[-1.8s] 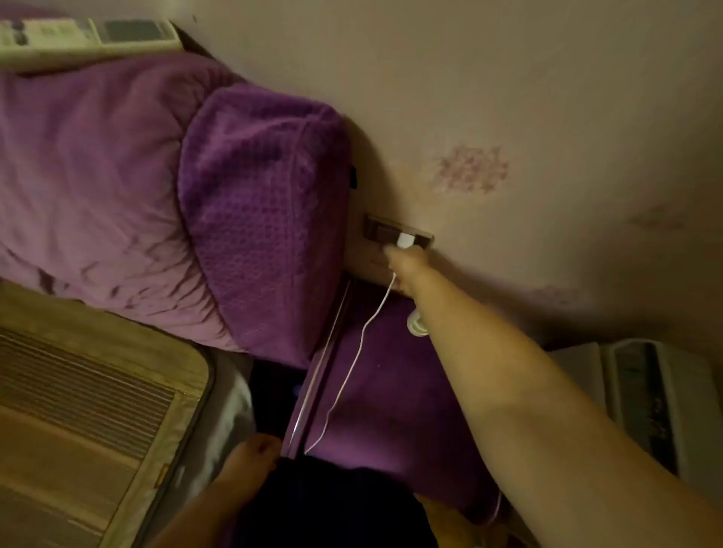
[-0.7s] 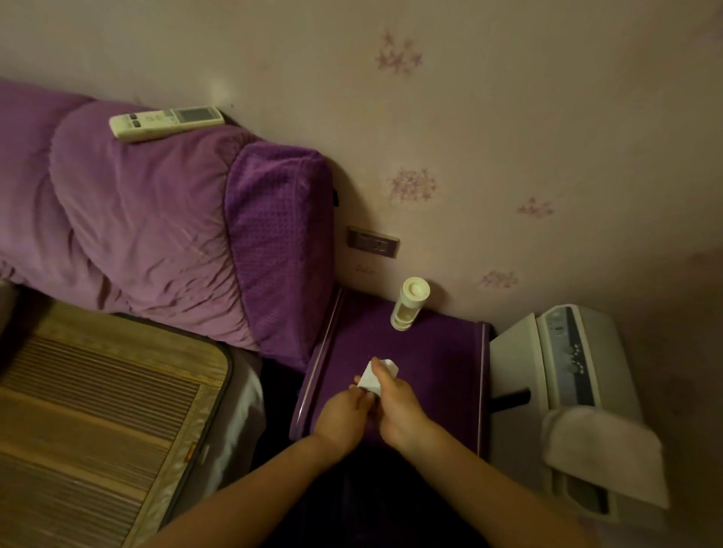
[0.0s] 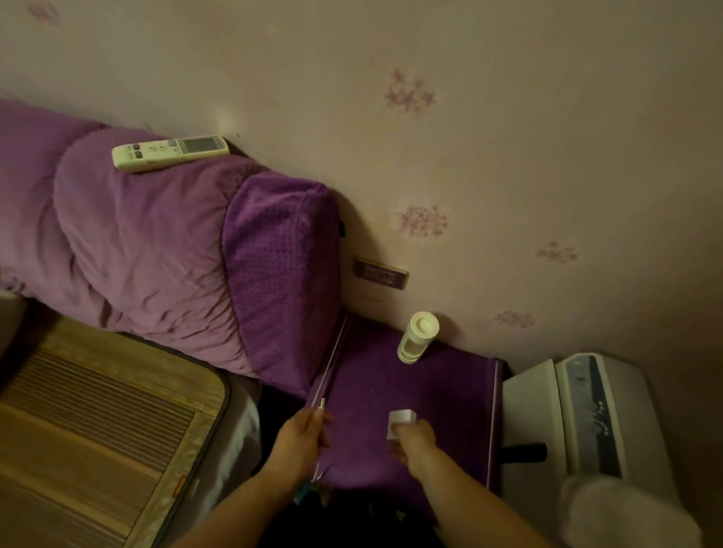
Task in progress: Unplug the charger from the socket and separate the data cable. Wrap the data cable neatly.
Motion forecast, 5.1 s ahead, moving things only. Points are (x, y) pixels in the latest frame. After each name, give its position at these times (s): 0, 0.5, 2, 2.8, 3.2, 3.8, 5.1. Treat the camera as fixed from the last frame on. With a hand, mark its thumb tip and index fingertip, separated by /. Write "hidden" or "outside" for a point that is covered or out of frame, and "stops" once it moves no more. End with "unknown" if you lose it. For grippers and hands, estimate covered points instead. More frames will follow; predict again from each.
white charger plug: (401, 424) (381, 402) (376, 406) stops
white data cable: (320, 411) (310, 422) (378, 319) (365, 289) (303, 291) (246, 359) (260, 305)
left hand: (319, 413)/(334, 425) (310, 398)/(326, 398) (373, 325)/(393, 349) (348, 286)/(371, 312) (302, 306)/(314, 312) (253, 304)/(254, 329) (263, 277)/(275, 295)
right hand: (393, 432)/(399, 429) (372, 412)/(395, 401) (377, 358)/(385, 306) (364, 337)/(363, 364) (301, 352)/(292, 341) (274, 433)/(277, 439) (287, 394)/(303, 411)

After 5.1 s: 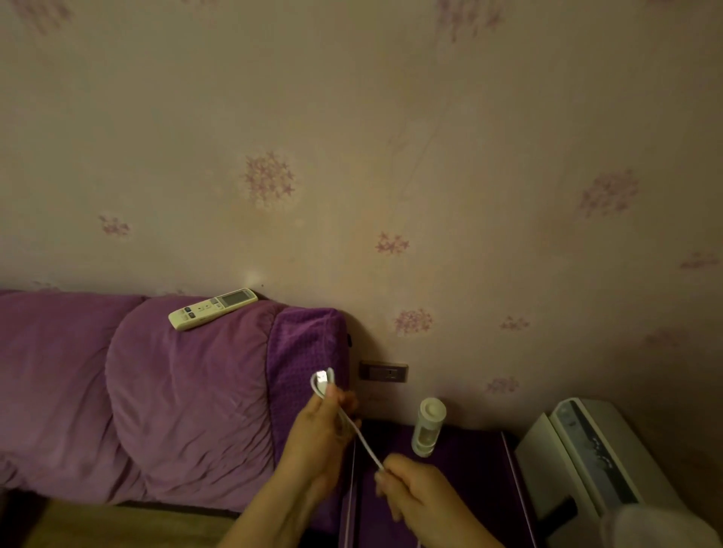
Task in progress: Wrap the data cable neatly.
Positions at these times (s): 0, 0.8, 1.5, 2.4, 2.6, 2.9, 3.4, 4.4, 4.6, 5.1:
white data cable: (337, 407) (381, 456) (330, 414) (377, 459) (366, 435) (342, 420) (346, 437) (342, 404) (340, 404) (353, 426)
left hand: (333, 385)/(348, 395) (389, 447)/(395, 471) (332, 407)/(346, 417) (385, 447)/(391, 470) (372, 425)/(382, 439) (343, 413)/(356, 398) (350, 436)/(361, 425) (351, 409)/(360, 392) (345, 409)/(354, 404) (347, 433)/(352, 422)
right hand: (374, 474)/(387, 487) (392, 406)/(386, 407) (353, 458)/(357, 474) (384, 429)/(380, 413) (404, 397)/(391, 411) (356, 462)/(363, 476) (399, 466)/(383, 446) (370, 451)/(364, 458) (355, 449)/(344, 440) (373, 444)/(369, 437)

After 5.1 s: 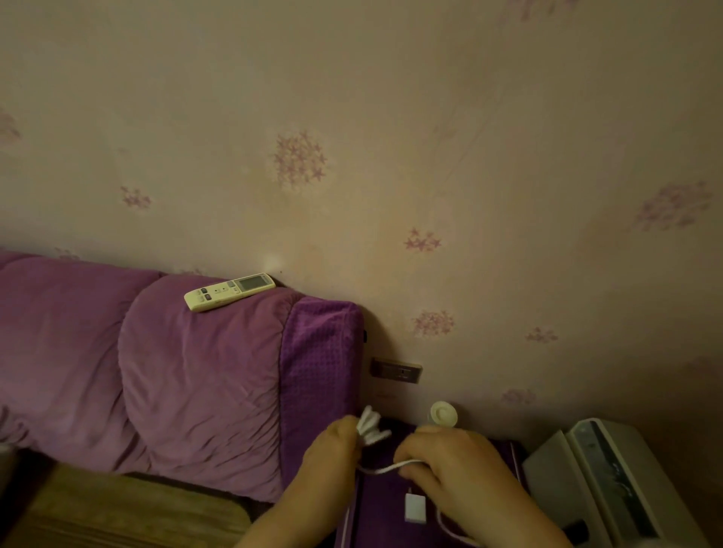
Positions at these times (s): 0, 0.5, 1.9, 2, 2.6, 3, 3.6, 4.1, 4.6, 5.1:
white data cable: (369, 434) (372, 409) (365, 436) (382, 458) (345, 413) (383, 471) (349, 409) (352, 402) (351, 395) (362, 384)
left hand: (361, 439)/(367, 426) (361, 429)/(376, 421) (352, 438)/(346, 425) (367, 460)/(365, 449) (340, 431)/(326, 428) (376, 477)/(371, 463) (345, 445)/(355, 419) (342, 404)/(372, 392) (354, 416)/(371, 384) (376, 391)/(375, 388)
right hand: (393, 458)/(388, 449) (381, 417)/(367, 421) (370, 458)/(376, 446) (382, 425)/(377, 418) (363, 483)/(351, 477) (393, 419)/(379, 412) (421, 392)/(403, 392) (375, 401)/(376, 408) (369, 368)/(369, 380) (369, 354)/(371, 364)

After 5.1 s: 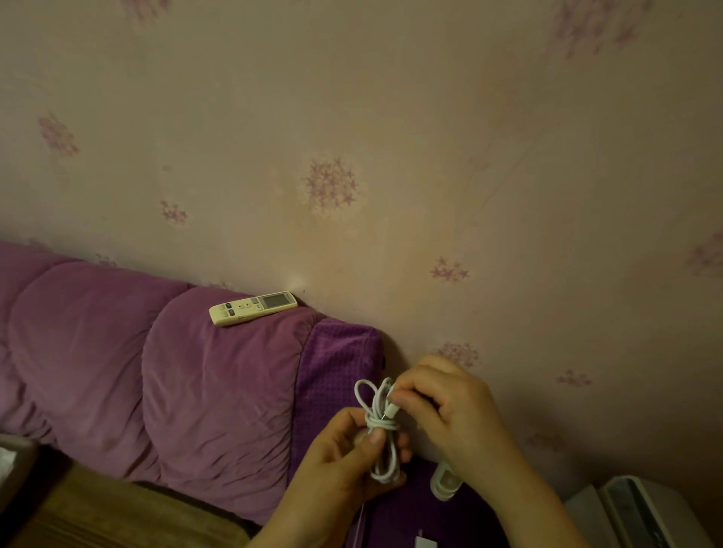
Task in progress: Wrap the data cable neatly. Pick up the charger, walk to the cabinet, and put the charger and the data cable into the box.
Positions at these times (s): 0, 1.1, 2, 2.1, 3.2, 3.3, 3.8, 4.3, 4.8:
white charger plug: (426, 544) (426, 544) (426, 544) (426, 544) (426, 544) (426, 544) (421, 544) (419, 545) outside
white data cable: (381, 423) (374, 436) (369, 441) (368, 444) (353, 432) (351, 436) (358, 532) outside outside
left hand: (396, 432)/(395, 427) (375, 441)/(398, 426) (367, 428)/(384, 441) (366, 431)/(384, 439) (355, 425)/(376, 428) (352, 427)/(373, 424) (359, 528)/(371, 540) outside outside
right hand: (391, 391)/(392, 401) (368, 408)/(371, 406) (359, 414)/(361, 416) (359, 419)/(355, 424) (376, 419)/(351, 402) (374, 428)/(353, 389) outside/(392, 541) outside/(427, 533) outside

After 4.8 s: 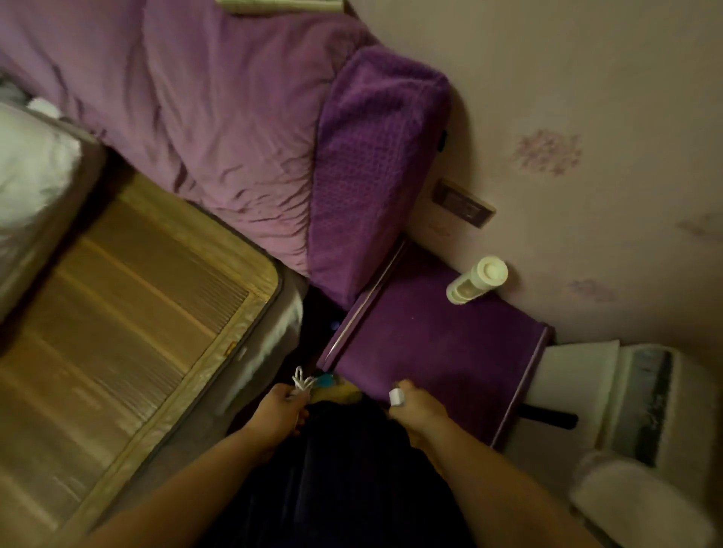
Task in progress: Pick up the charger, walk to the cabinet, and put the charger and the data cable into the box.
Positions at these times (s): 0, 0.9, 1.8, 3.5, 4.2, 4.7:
white charger plug: (396, 397) outside outside hidden hidden hidden
white data cable: (300, 386) outside outside hidden hidden hidden
left hand: (305, 391)/(305, 400) outside outside unknown
right hand: (389, 410)/(398, 393) outside outside unknown

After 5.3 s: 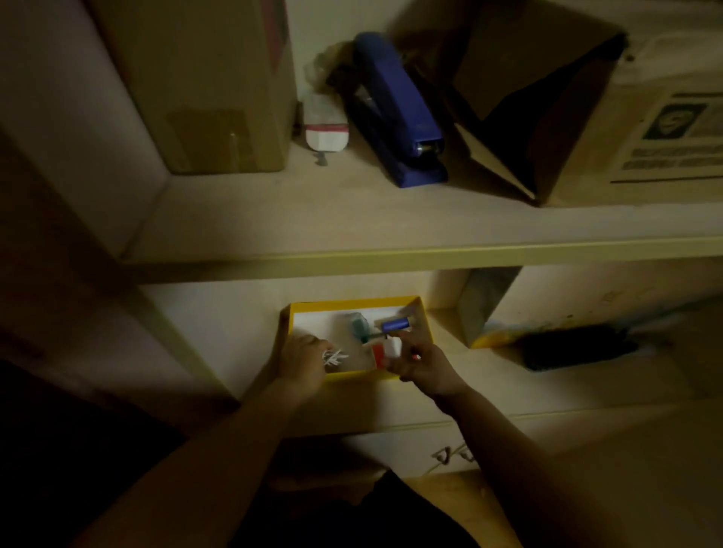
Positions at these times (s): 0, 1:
white data cable: (333, 357) (317, 368)
left hand: (323, 356)/(333, 347) (326, 431)/(319, 403)
right hand: (386, 361)/(385, 349) (326, 343)/(313, 332)

